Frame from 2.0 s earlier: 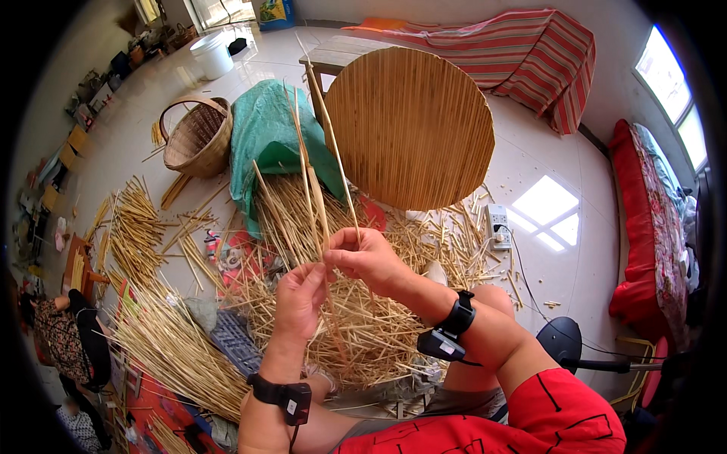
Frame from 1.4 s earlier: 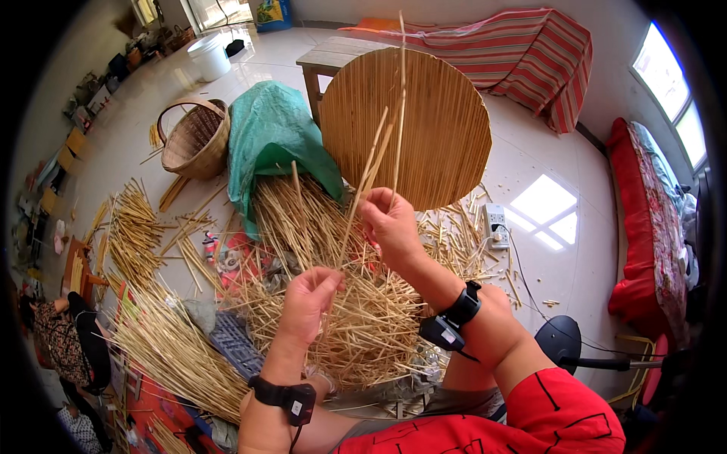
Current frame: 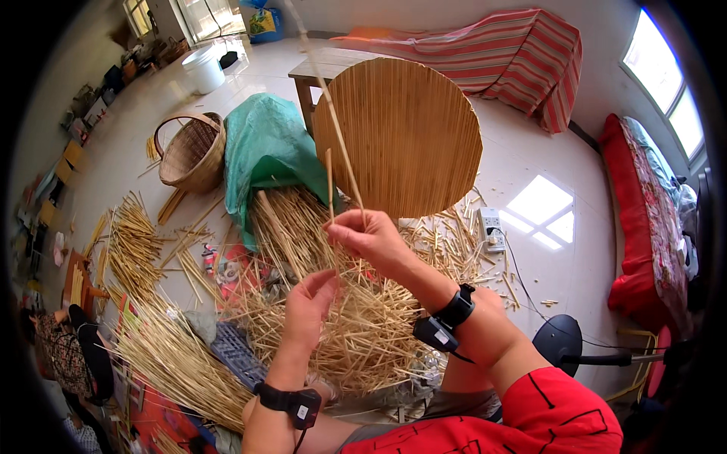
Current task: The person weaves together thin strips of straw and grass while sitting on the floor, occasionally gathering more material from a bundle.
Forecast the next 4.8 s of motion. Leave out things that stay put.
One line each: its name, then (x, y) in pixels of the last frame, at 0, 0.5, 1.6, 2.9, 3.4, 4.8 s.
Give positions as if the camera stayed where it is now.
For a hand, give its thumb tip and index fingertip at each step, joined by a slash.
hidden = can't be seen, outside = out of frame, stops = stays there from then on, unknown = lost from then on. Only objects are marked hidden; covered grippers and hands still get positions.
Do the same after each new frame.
long straw stalk: (340, 136) (349, 137) (355, 133) (355, 138) (329, 144) (332, 136)
thin straw stalk: (332, 210) (334, 230) (339, 237) (337, 235) stops
left hand: (336, 279)/(336, 274) (336, 283)/(335, 286) (341, 285)/(339, 290) (342, 285)/(337, 290) (337, 282)/(332, 288) (339, 282)/(339, 286)
right hand: (333, 229)/(328, 231) (336, 223)/(327, 227) (344, 227)/(336, 230) (342, 233)/(338, 237) (336, 242)/(331, 243) (337, 243)/(332, 245)

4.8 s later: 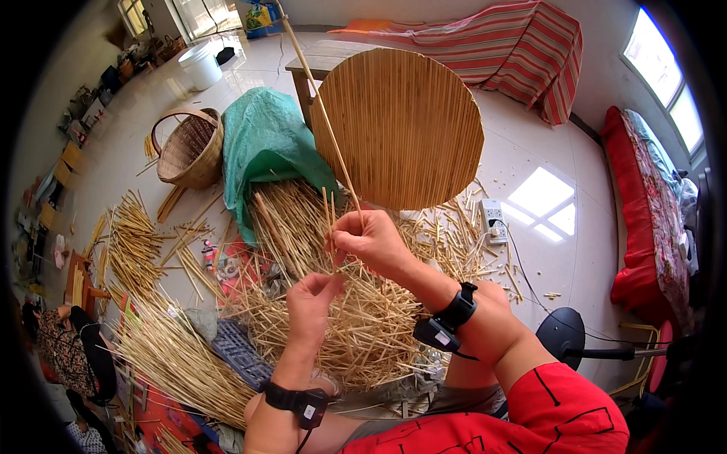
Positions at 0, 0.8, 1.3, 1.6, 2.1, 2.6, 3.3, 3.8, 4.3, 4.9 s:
long straw stalk: (329, 127) (333, 127) (337, 129) (365, 127) (284, 192) (286, 152) (276, 158) (236, 229) (253, 203) (261, 204)
thin straw stalk: (331, 227) (332, 227) (333, 227) (328, 224) (272, 233) (305, 227) (251, 248) (232, 249) (248, 242) (251, 243)
thin straw stalk: (279, 236) (287, 236) (295, 238) (278, 236) (223, 247) (251, 239) (226, 246) (212, 257) (232, 252) (233, 255)
left hand: (340, 277)/(339, 281) (342, 279)/(346, 280) (345, 281)/(353, 280) (335, 275)/(344, 274) (283, 261)/(287, 262) (317, 269)/(315, 273) (264, 256)/(271, 257) (272, 256)/(280, 253) (292, 259)/(294, 260) (296, 262)/(300, 260)
right hand: (337, 237)/(331, 239) (337, 236)/(333, 239) (340, 237)/(336, 239) (344, 216)/(342, 221) (338, 282)/(328, 277) (314, 257)/(314, 257) (319, 247)/(315, 267) (308, 293)/(311, 290) (316, 292)/(318, 292) (318, 294)/(318, 295)

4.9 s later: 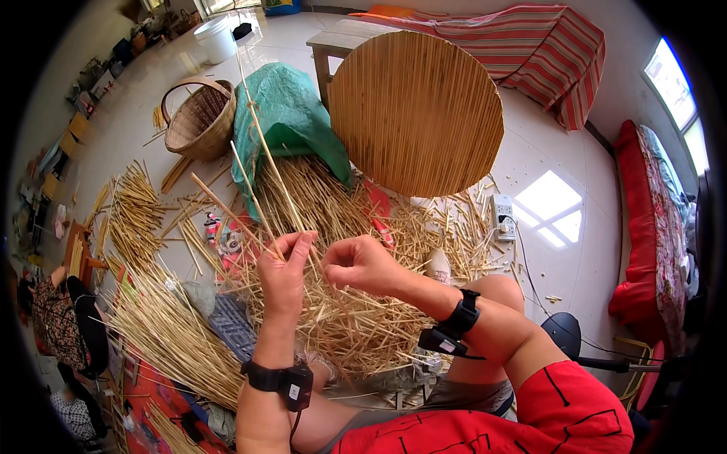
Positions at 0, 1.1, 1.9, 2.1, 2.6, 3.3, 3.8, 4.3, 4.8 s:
long straw stalk: (276, 173) (280, 168) (280, 167) (273, 169) (266, 172) (262, 173) (255, 175) (259, 174) (284, 173)
thin straw stalk: (261, 213) (264, 212) (262, 210) (261, 210) (259, 209) (255, 210) (250, 210) (254, 208) (280, 210)
thin straw stalk: (241, 225) (248, 226) (241, 226) (239, 229) (233, 226) (228, 228) (221, 227) (224, 228) (253, 225)
left hand: (308, 237)/(312, 235) (312, 238)/(316, 236) (308, 237)/(313, 232) (307, 238)/(313, 231) (297, 235)/(308, 226) (302, 235)/(305, 227) (296, 234)/(301, 223) (299, 234)/(305, 223) (322, 244)/(329, 236)
right hand: (328, 273)/(328, 274) (330, 276)/(330, 274) (327, 276)/(327, 274) (328, 273)/(330, 271) (325, 270)/(322, 273) (326, 272)/(326, 276) (325, 273)/(324, 273) (328, 275)/(330, 273) (348, 257)/(361, 251)

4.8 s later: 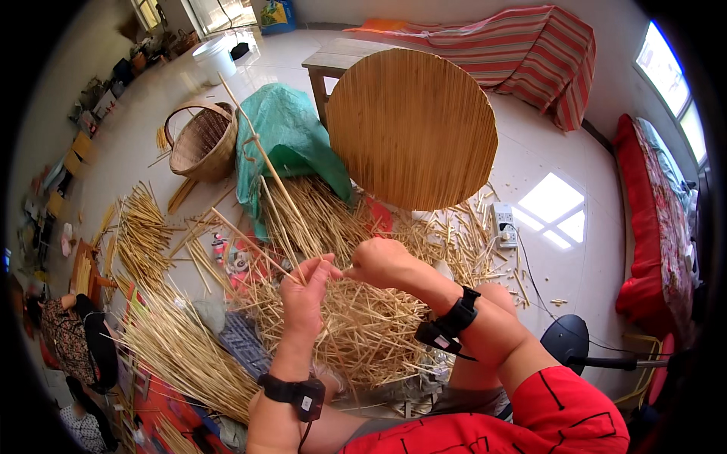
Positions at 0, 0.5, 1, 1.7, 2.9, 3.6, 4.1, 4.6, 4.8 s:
long straw stalk: (286, 197) (312, 187) (321, 195) (339, 199) (333, 200) (335, 200) (324, 195) (297, 196) (297, 196)
thin straw stalk: (284, 233) (298, 225) (292, 228) (300, 223) (307, 225) (309, 225) (312, 224) (292, 227) (292, 227)
thin straw stalk: (259, 247) (270, 247) (264, 245) (283, 244) (287, 246) (278, 243) (276, 238) (265, 244) (267, 244)
left hand: (324, 263)/(330, 256) (339, 263)/(345, 259) (330, 260)/(334, 262) (338, 264)/(342, 263) (339, 264)/(343, 263) (335, 265)/(346, 262) (336, 262)/(348, 262) (321, 260)/(335, 259) (324, 260)/(336, 257)
right hand: (350, 274)/(363, 268) (329, 239)/(324, 247) (333, 244)/(331, 247) (345, 235)/(343, 235) (341, 251)/(341, 248) (341, 253)/(341, 249) (340, 250)/(336, 248) (387, 290)/(383, 284) (349, 272)/(346, 272)

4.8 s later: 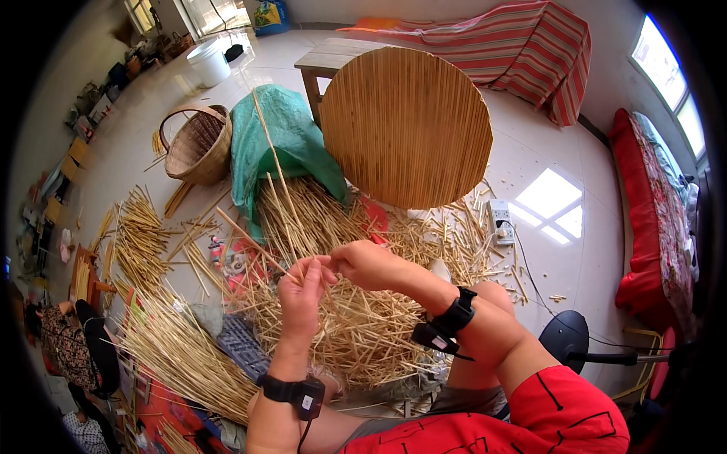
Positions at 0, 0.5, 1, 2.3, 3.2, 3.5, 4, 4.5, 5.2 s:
long straw stalk: (289, 199) (314, 198) (283, 220) (321, 231) (331, 232) (326, 232) (328, 235) (274, 242) (431, 120)
thin straw stalk: (284, 229) (296, 230) (253, 228) (298, 222) (297, 222) (301, 221) (299, 221) (250, 235) (435, 108)
thin straw stalk: (259, 247) (244, 247) (229, 246) (269, 244) (264, 249) (267, 246) (267, 246) (239, 236) (451, 119)
left hand: (316, 262)/(328, 259) (330, 265)/(338, 263) (299, 252)/(301, 244) (336, 263)/(341, 261) (332, 264)/(340, 264) (331, 265)/(343, 269) (331, 268)/(345, 270) (280, 253)/(288, 253) (307, 261)/(334, 260)
right hand: (342, 274)/(340, 273) (331, 232)/(329, 221) (326, 284)/(326, 277) (335, 252)/(335, 255) (334, 259)/(337, 261) (336, 255)/(339, 254) (384, 254)/(381, 254) (328, 349)/(316, 310) (410, 154)/(394, 171)

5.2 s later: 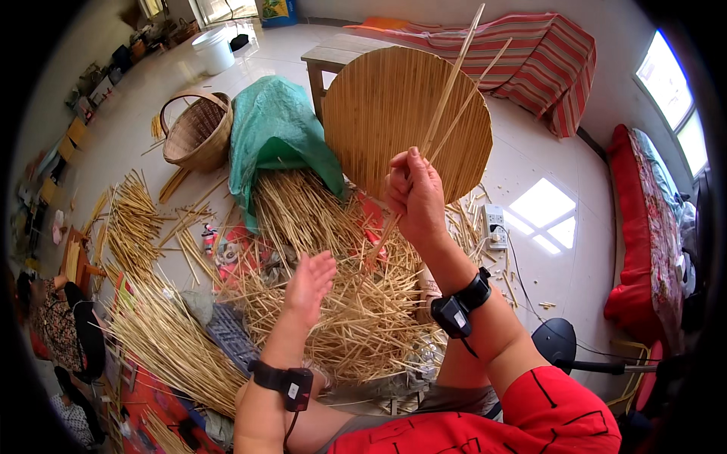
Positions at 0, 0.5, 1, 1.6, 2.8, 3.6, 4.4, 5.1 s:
long straw stalk: (437, 119) (449, 122) (397, 126) (378, 145) (75, 288) hidden hidden hidden
thin straw stalk: (442, 108) (450, 106) (387, 126) (373, 145) (69, 264) hidden hidden hidden
thin straw stalk: (457, 119) (459, 120) (418, 126) (396, 145) (55, 299) hidden hidden hidden
large bundle of pale straw: (175, 343) (175, 343) (175, 343) (175, 343) (175, 343) (195, 357) (183, 344) (188, 356)
left hand: (303, 251)/(329, 252) (312, 268)/(340, 270) (317, 259)/(349, 257) (314, 257)/(343, 251) (131, 287)/(147, 287) (222, 398)/(209, 404) (234, 362)/(194, 370) (207, 390)/(193, 398)
right hand: (414, 151)/(397, 165) (426, 151)/(404, 164) (376, 180)/(360, 201) (342, 214)/(333, 243) (300, 298)/(289, 264) (325, 280)/(319, 265) (332, 285)/(328, 272) (334, 286)/(333, 273)

